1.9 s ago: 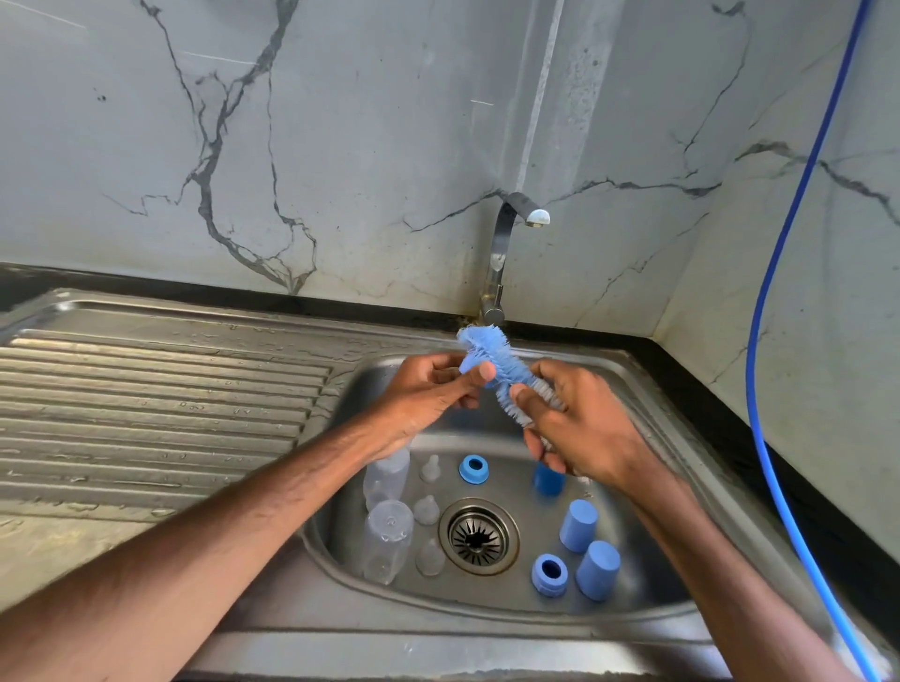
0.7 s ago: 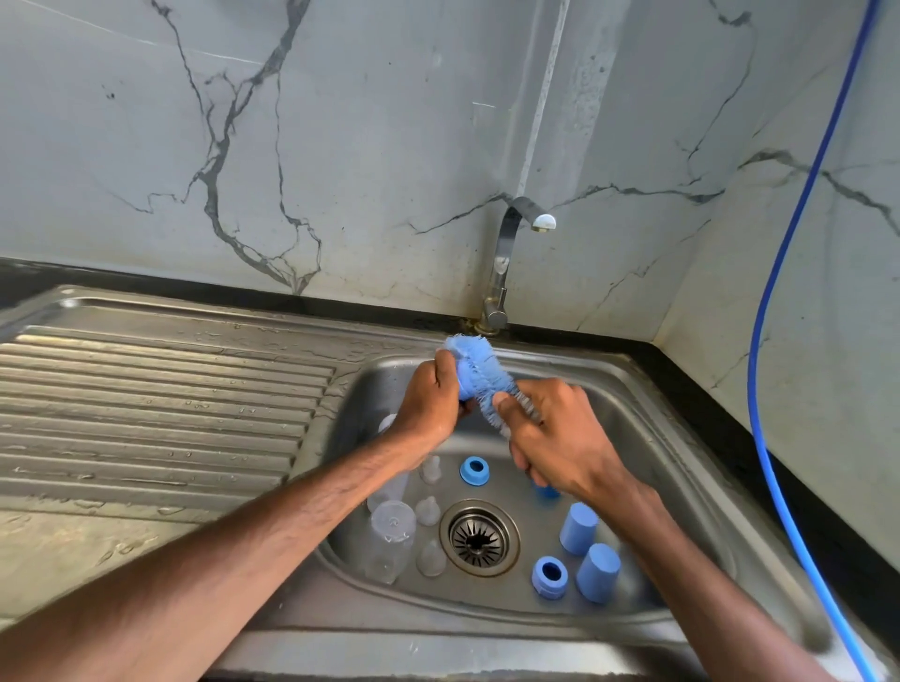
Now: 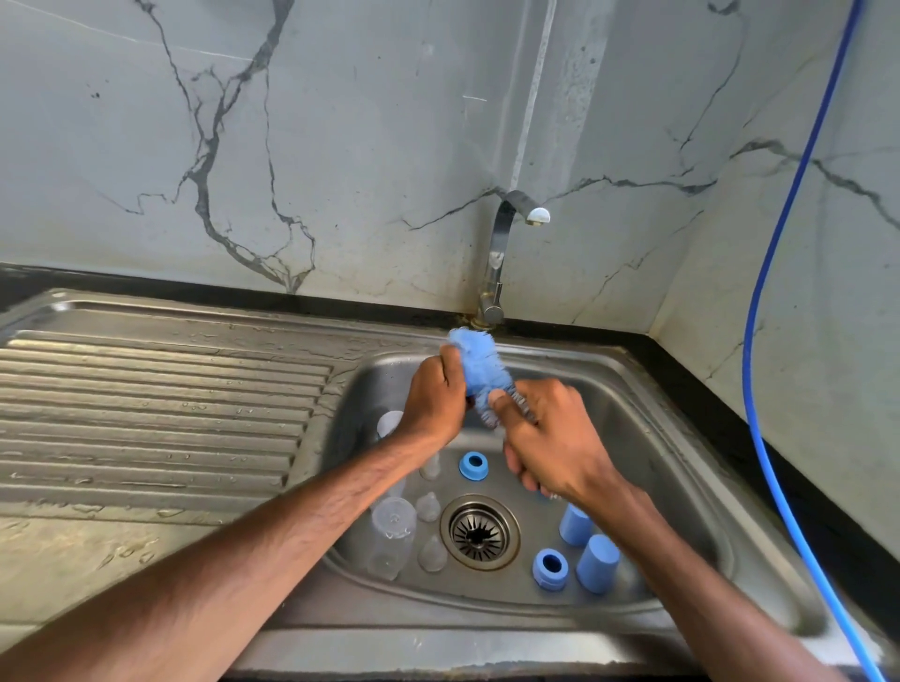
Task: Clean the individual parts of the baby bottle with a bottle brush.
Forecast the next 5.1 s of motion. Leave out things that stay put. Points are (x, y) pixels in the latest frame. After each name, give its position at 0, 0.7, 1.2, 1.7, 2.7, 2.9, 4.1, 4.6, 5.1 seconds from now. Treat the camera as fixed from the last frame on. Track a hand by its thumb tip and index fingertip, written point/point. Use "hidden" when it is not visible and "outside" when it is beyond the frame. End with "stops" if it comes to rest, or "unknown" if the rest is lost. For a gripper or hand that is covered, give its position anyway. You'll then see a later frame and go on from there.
blue and white bottle brush: (489, 380) (486, 380) (482, 379) (478, 382) (482, 379) (505, 376) (492, 389) (524, 378) (503, 379)
light blue screw ring: (464, 368) (461, 366) hidden hidden (457, 362) (476, 363) hidden (489, 356) (467, 357)
left hand: (444, 347)/(469, 382) (437, 338)/(457, 374) (437, 339)/(452, 367) (431, 342)/(448, 370) (446, 328)/(457, 378) (468, 332)/(479, 386) (485, 409)/(487, 382) (492, 361)/(500, 359) (480, 366)/(481, 364)
right hand: (504, 391)/(508, 425) (498, 390)/(501, 426) (497, 390)/(501, 425) (492, 393)/(496, 427) (494, 393)/(496, 426) (515, 382)/(518, 417) (502, 396)/(515, 427) (525, 384)/(526, 417) (509, 385)/(511, 419)

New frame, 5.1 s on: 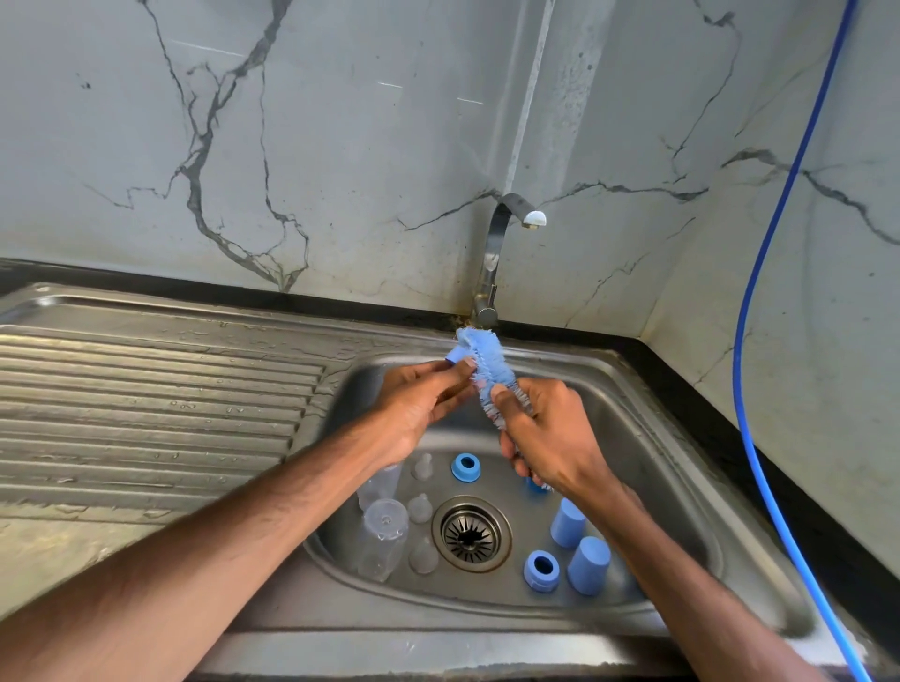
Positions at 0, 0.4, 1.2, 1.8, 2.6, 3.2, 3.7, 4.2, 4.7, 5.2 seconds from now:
blue and white bottle brush: (496, 380) (513, 386) (495, 398) (554, 402) (569, 401) (576, 395) (548, 374) (503, 406) (518, 399) (522, 397)
light blue screw ring: (461, 357) (482, 384) (511, 428) (529, 456) (537, 513) (532, 511) stops
light blue bottle cap: (568, 523) (568, 523) (568, 523) (568, 523) (568, 523) (578, 518) (509, 422) (433, 371) (467, 371) (469, 363)
left hand: (474, 367)/(474, 365) (487, 380)/(485, 391) (481, 417)/(479, 395) (531, 476)/(535, 449) (533, 531)/(528, 496) (565, 521)/(581, 489) (512, 422)/(498, 416) (431, 356)/(437, 369) (475, 359)/(466, 364) (466, 349)/(471, 359)
right hand: (503, 386)/(504, 420) (516, 386)/(515, 415) (504, 402)/(503, 427) (563, 408)/(561, 425) (567, 402)/(575, 413) (577, 399)/(573, 411) (561, 401)/(556, 370) (526, 413)/(506, 381) (528, 408)/(520, 395) (520, 400)/(518, 384)

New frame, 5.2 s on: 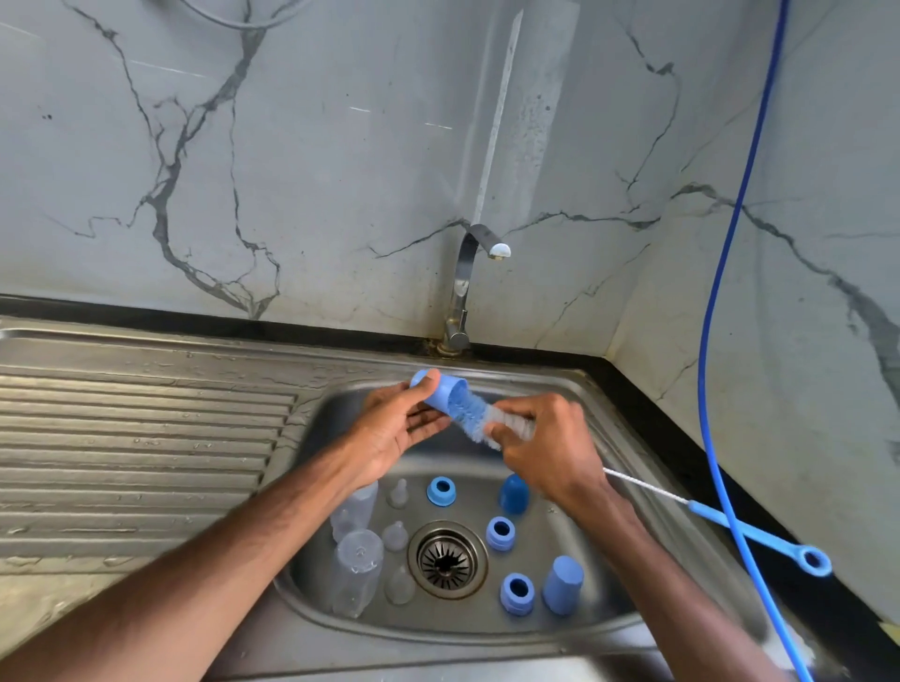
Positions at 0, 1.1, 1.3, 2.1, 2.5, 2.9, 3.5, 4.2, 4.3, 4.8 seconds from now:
blue and white bottle brush: (492, 422) (487, 420) (488, 421) (492, 416) (512, 426) (482, 411) (482, 419) (493, 415) (485, 408) (494, 403)
light blue bottle cap: (440, 391) (439, 399) (439, 402) (444, 392) (457, 397) (428, 387) (435, 390) (419, 378) (402, 370) (426, 389)
left hand: (438, 377)/(442, 386) (438, 371)/(438, 403) (441, 374)/(438, 406) (438, 389)/(444, 372) (450, 396)/(457, 373) (424, 381)/(424, 383) (432, 381)/(434, 378) (413, 366)/(415, 362) (398, 364)/(400, 362) (423, 376)/(430, 385)
right hand: (491, 425)/(488, 409) (488, 424)/(490, 405) (490, 422)/(488, 405) (506, 410)/(501, 416) (515, 389)/(519, 425) (502, 429)/(503, 402) (479, 410)/(505, 399) (513, 420)/(496, 400) (504, 415)/(489, 397) (514, 407)/(502, 384)

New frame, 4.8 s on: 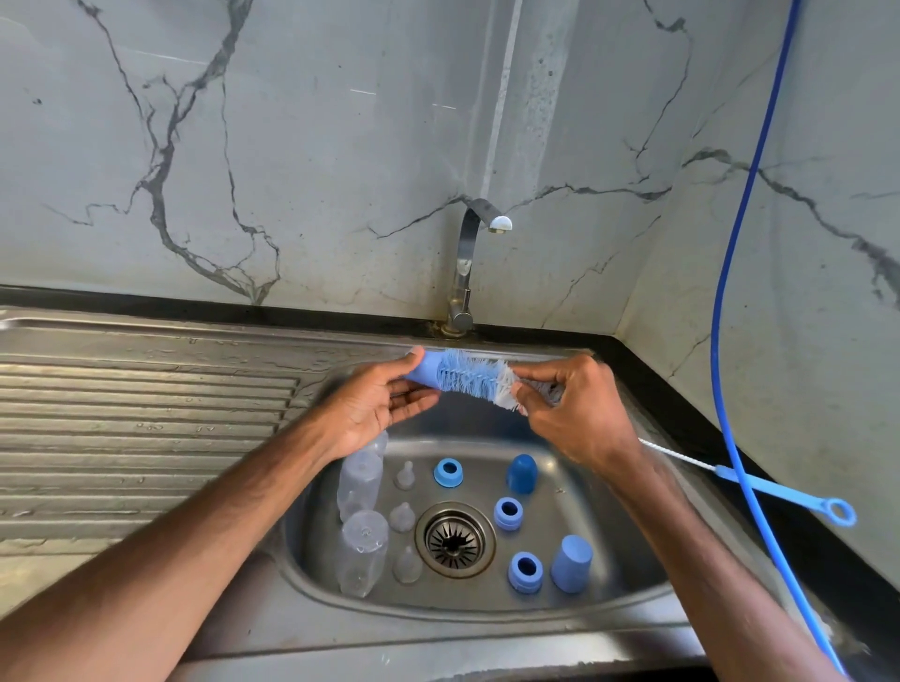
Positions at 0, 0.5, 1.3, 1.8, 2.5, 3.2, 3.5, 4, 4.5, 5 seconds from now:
blue and white bottle brush: (498, 381) (494, 386) (511, 381) (511, 400) (490, 378) (487, 375) (490, 370) (502, 365) (486, 366) (489, 367)
light blue bottle cap: (427, 368) (442, 378) (455, 371) (454, 372) (432, 379) (434, 379) (434, 371) (445, 369) (440, 369) (450, 366)
left hand: (424, 355)/(433, 365) (438, 370)/(443, 366) (449, 368)/(451, 366) (447, 364)/(451, 359) (417, 355)/(453, 372) (430, 341)/(462, 369) (450, 352)/(461, 357) (438, 367)/(461, 368) (434, 357)/(456, 364) (443, 362)/(465, 362)
right hand: (518, 385)/(505, 362) (512, 388)/(499, 367) (521, 387)/(518, 366) (525, 405)/(522, 392) (504, 382)/(493, 376) (503, 387)/(492, 376) (506, 380)/(495, 375) (514, 375)/(504, 369) (502, 375)/(492, 366) (503, 378)/(495, 367)

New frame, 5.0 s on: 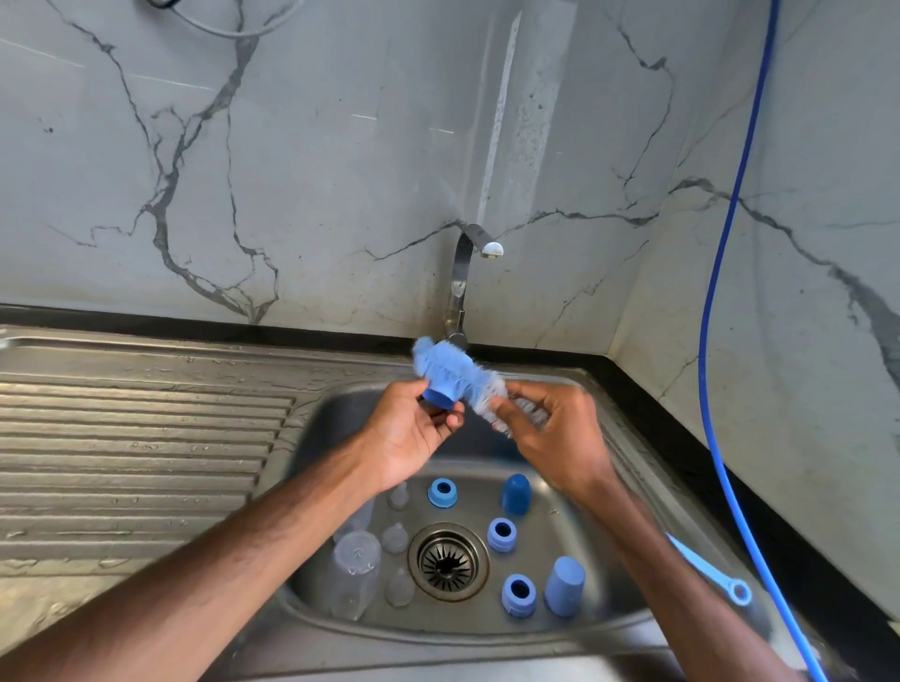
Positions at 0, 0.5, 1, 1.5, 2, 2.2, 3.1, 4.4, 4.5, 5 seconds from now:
blue and white bottle brush: (481, 388) (493, 373) (478, 383) (469, 380) (481, 374) (451, 393) (505, 365) (495, 383) (480, 386) (484, 387)
light blue bottle cap: (443, 387) (448, 378) (430, 378) (433, 380) (443, 377) (429, 371) (460, 376) (451, 388) (443, 390) (442, 390)
left hand: (436, 383)/(458, 383) (433, 374)/(457, 378) (420, 384)/(442, 379) (428, 375)/(452, 389) (431, 359)/(465, 377) (417, 387)/(438, 383) (471, 385)/(477, 381) (465, 409)/(457, 379) (463, 407)/(452, 383) (460, 409)/(448, 376)
right hand: (495, 399)/(486, 388) (509, 386)/(502, 377) (494, 392)/(488, 376) (486, 392)/(479, 373) (498, 388)/(490, 372) (464, 409)/(458, 397) (516, 373)/(508, 376) (502, 390)/(491, 394) (490, 397)/(481, 400) (494, 396)/(485, 399)

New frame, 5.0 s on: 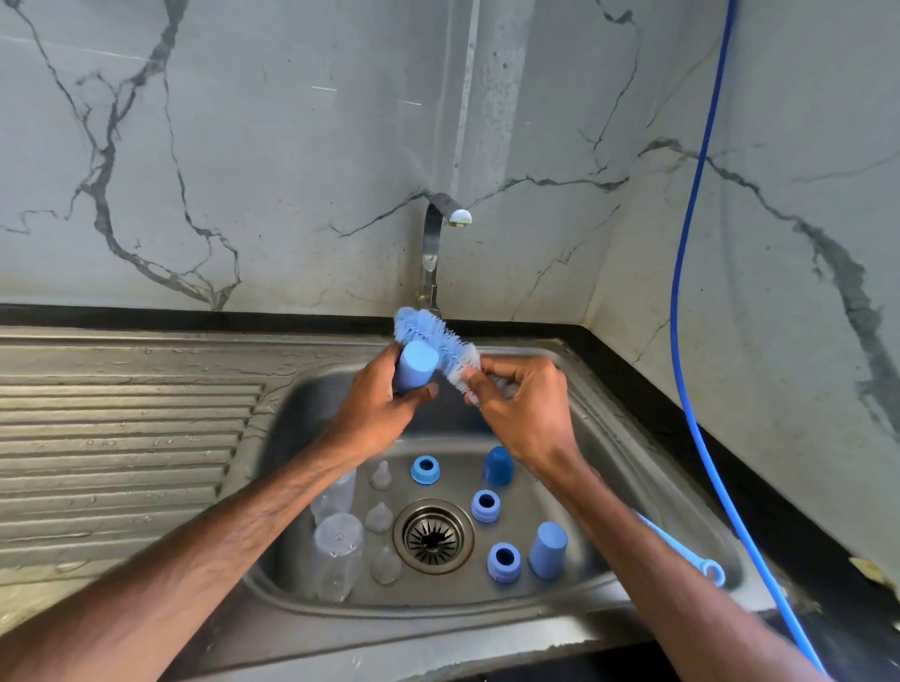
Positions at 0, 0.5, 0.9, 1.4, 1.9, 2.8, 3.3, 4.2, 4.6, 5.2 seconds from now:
blue and white bottle brush: (458, 360) (455, 367) (503, 360) (531, 380) (533, 381) (486, 405) (413, 424) (459, 397) (458, 384) (439, 398)
light blue bottle cap: (415, 366) (415, 377) (442, 381) (519, 457) (527, 490) (523, 496) stops
clear baby bottle: (336, 555) (336, 555) (336, 555) (336, 555) (336, 555) (336, 555) (337, 550) (378, 450) (374, 388) (338, 378)
left hand: (435, 384)/(421, 351) (434, 394)/(421, 375) (459, 405)/(447, 366) (529, 483)/(523, 445) (528, 510)/(526, 474) (479, 482)/(469, 436) (389, 560)/(353, 506) (392, 451)/(373, 422) (364, 347)/(379, 381) (316, 343)/(334, 369)
right hand: (469, 369)/(460, 372) (464, 376)/(456, 369) (511, 368)/(505, 369) (539, 391)/(546, 407) (538, 389)/(541, 400) (491, 412)/(490, 408) (425, 433)/(421, 430) (480, 430)/(467, 395) (475, 410)/(470, 381) (464, 415)/(445, 386)

